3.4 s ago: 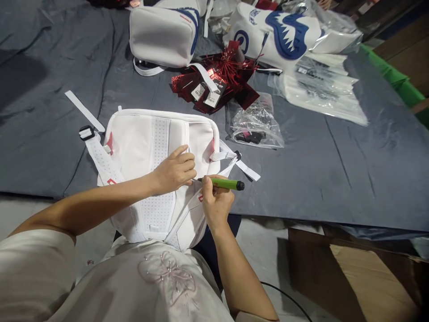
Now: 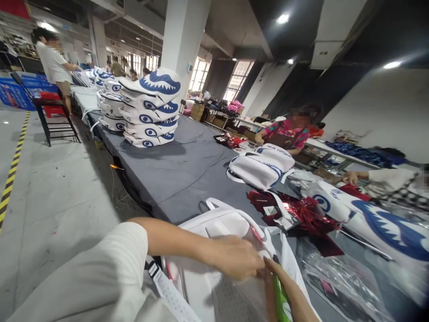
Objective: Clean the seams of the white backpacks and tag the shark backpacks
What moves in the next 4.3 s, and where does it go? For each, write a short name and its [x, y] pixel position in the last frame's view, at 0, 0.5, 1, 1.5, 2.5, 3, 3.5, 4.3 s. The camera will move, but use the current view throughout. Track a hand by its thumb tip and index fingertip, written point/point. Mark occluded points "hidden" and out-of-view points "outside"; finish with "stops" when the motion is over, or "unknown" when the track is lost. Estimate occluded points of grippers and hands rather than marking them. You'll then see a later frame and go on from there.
white backpack: [225, 277] [243, 291] [238, 295] [238, 284] stops
green pen-shaped seam tool: [280, 295] [260, 301] [268, 278] [265, 273] [261, 265] stops
left hand: [259, 279]/[251, 272] [245, 235]/[268, 225] [244, 247]/[276, 238] [246, 243]/[269, 234] [250, 237]/[265, 233] stops
right hand: [268, 286]/[269, 263] [249, 281]/[252, 269] [257, 267]/[255, 258] [257, 264]/[247, 253] [255, 259]/[248, 251] [254, 257]/[247, 251] stops

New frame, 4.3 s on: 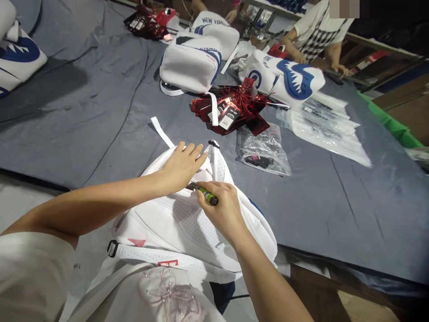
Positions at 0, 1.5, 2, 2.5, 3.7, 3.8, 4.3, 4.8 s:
white backpack: [194, 219] [205, 225] [207, 223] [204, 223] stops
green pen-shaped seam tool: [206, 194] [196, 192] [196, 192] [193, 188] stops
left hand: [195, 169]/[206, 153] [168, 174]/[199, 148] [166, 172]/[191, 143] stops
right hand: [198, 191]/[192, 186] [189, 190]/[182, 181] [187, 190]/[182, 181] [184, 187]/[178, 179] [188, 188]/[182, 180] [186, 188]/[180, 181] [184, 187]/[178, 181] [190, 189]/[178, 182]

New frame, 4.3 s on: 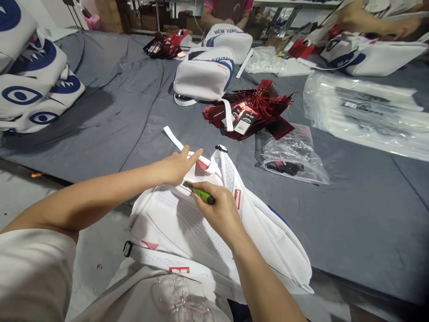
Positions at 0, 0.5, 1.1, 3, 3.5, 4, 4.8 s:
white backpack: [213, 231] [213, 231] [214, 232] hidden [225, 211] [218, 258] [195, 236]
green pen-shaped seam tool: [201, 193] [202, 194] [203, 195] [291, 176] [320, 180] [321, 226] [202, 190]
small black and pink card: hidden hidden hidden hidden hidden [213, 192] [193, 189]
right hand: [194, 194]/[188, 187] [200, 196]/[188, 188] [197, 194]/[188, 186] [276, 170]/[283, 167] [315, 181]/[304, 172] [270, 210]/[266, 193] [209, 194]/[199, 190]

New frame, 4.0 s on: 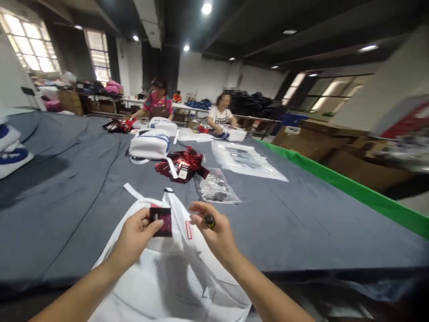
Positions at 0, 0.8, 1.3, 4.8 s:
white backpack: [171, 273] [161, 284] [161, 267] [200, 247]
green pen-shaped seam tool: [209, 221] [160, 231] [145, 224] hidden
small black and pink card: [161, 222] [153, 232] hidden hidden
left hand: [167, 223]/[164, 221] [130, 241]/[124, 222] [129, 240]/[125, 223] unknown
right hand: [190, 221]/[186, 212] [166, 232]/[158, 231] [142, 228]/[141, 227] unknown

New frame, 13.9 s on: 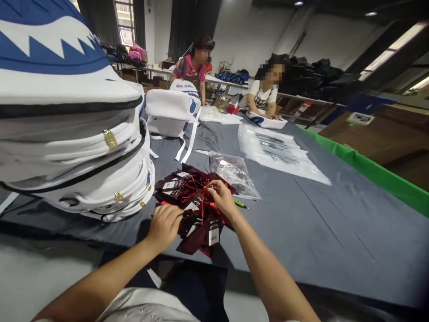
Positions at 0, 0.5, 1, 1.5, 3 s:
bundle of red hang tags: [196, 207] [196, 211] [202, 210] [191, 217] [191, 217]
left hand: [178, 217]/[182, 214] [200, 199]/[200, 195] [188, 198]/[192, 201] [62, 246]/[70, 239] [107, 230]/[111, 225]
right hand: [208, 189]/[208, 186] [208, 193]/[206, 189] [214, 184]/[214, 182] [169, 203]/[168, 191] [117, 211]/[111, 211]

